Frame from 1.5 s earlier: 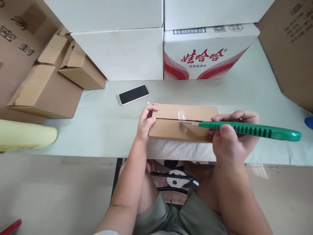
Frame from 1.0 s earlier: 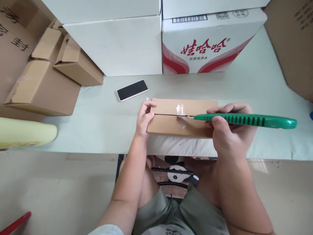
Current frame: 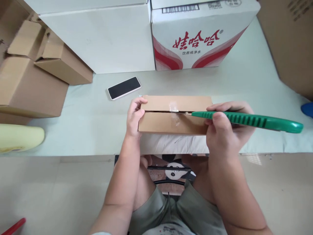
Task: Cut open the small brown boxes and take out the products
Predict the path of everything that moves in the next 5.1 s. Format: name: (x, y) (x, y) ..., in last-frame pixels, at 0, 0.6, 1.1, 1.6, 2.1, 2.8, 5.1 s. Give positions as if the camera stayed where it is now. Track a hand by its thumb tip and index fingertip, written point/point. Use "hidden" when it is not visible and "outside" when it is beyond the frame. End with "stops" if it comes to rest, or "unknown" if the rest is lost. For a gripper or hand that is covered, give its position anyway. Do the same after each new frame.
small brown cardboard box: (174, 115) (178, 120) (181, 125) (178, 131) (181, 133) (187, 132) (188, 116)
green utility knife: (242, 120) (231, 125) (227, 133) stops
yellow cream puff snack box: hidden (182, 141) (182, 141) (182, 141) (182, 141) (182, 141) outside
left hand: (144, 110)/(143, 104) (141, 113)/(144, 115) (155, 149)/(147, 137) (137, 164)/(156, 140) (141, 170)/(148, 145) (147, 163)/(156, 139) unknown
right hand: (213, 113)/(214, 113) (218, 119)/(223, 112) (226, 120)/(211, 115) (223, 147)/(207, 147) (237, 156)/(199, 135) (233, 153)/(225, 150) outside

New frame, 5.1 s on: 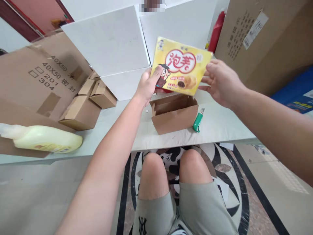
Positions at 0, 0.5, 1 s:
yellow cream puff snack box: (180, 67) (168, 75) (177, 60)
left hand: (159, 59)/(161, 73) (159, 67)/(158, 80) (151, 62)/(156, 73)
right hand: (196, 72)/(197, 70) (176, 69)/(178, 75) (189, 63)/(186, 70)

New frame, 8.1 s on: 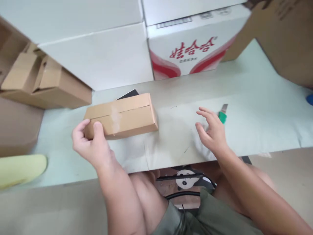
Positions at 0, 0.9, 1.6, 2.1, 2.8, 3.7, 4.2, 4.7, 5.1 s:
green utility knife: (223, 116) (249, 107) (289, 93) (237, 100) (234, 105) (243, 126) (246, 124) (246, 126) (249, 130)
small brown cardboard box: (121, 117) (183, 114) (180, 119) (182, 121) stops
left hand: (96, 119)/(88, 120) (158, 117)/(145, 109) (155, 123)/(149, 115) (153, 125)/(146, 120) (155, 122)/(154, 120) stops
right hand: (197, 123)/(195, 113) (250, 107)/(237, 96) (310, 86)/(294, 82) (236, 96)/(242, 89) (228, 108)/(234, 92) (217, 135)/(224, 130) (219, 135)/(238, 131) (221, 135)/(231, 130) (221, 137)/(229, 131)

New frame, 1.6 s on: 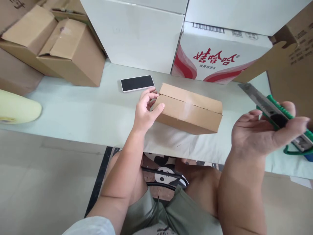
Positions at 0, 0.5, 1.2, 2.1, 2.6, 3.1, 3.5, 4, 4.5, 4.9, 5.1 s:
green utility knife: (279, 117) (239, 109) (235, 112) (237, 127) (239, 128) (239, 128) (242, 130) (241, 130) (239, 131) (243, 128) (243, 129)
left hand: (165, 106)/(159, 100) (162, 108)/(155, 103) (164, 106)/(163, 105) (164, 106)/(163, 106) (164, 106)/(162, 105) (164, 106)/(162, 105) (164, 107)/(162, 105) (164, 107)/(162, 106) (164, 107)/(161, 105) (163, 109)/(164, 107) (164, 111)/(165, 107)
right hand: (296, 112)/(286, 107) (241, 102)/(247, 98) (232, 110)/(241, 99) (218, 125)/(224, 125) (219, 127)/(234, 130) (221, 127)/(229, 127) (221, 127)/(228, 126) (222, 127)/(229, 126) (215, 126)/(221, 127) (224, 123)/(231, 124) (224, 126)/(233, 127)

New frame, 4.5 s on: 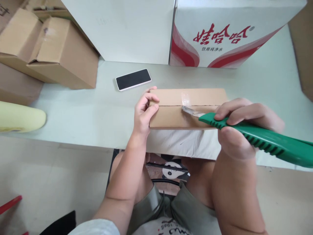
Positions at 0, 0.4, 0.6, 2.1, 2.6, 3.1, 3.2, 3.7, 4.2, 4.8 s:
green utility knife: (252, 134) (258, 130) (257, 131) (280, 130) hidden hidden hidden (237, 113) hidden hidden
small brown cardboard box: (187, 108) (188, 109) (190, 110) (193, 112) (195, 115) (191, 119) (196, 117) (195, 125) (199, 126) (195, 144)
left hand: (158, 106)/(157, 103) (159, 108)/(160, 105) (160, 110)/(161, 105) (162, 108)/(156, 103) (164, 115)/(163, 111) (167, 136)/(165, 130) (161, 139)/(162, 133) (149, 119)/(167, 117) (149, 132)/(155, 127) (146, 162)/(146, 147)
right hand: (218, 128)/(227, 129) (230, 124)/(240, 123) (230, 128)/(244, 127) (285, 117)/(273, 123) (216, 113)/(218, 107) (232, 117)/(231, 108) (244, 124)/(237, 117) (252, 141)/(210, 127) (263, 146)/(236, 137) (250, 153)/(243, 147)

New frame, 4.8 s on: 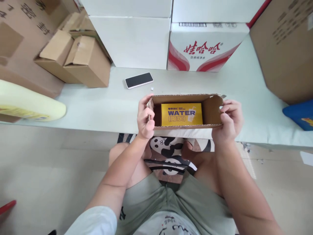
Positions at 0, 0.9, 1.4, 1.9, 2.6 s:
small brown cardboard box: (186, 112) (190, 119) (189, 117) (194, 117) (194, 115)
left hand: (154, 122)/(152, 120) (156, 131)/(155, 128) (155, 128)/(156, 125) (166, 128)/(167, 124) (161, 116)/(165, 116)

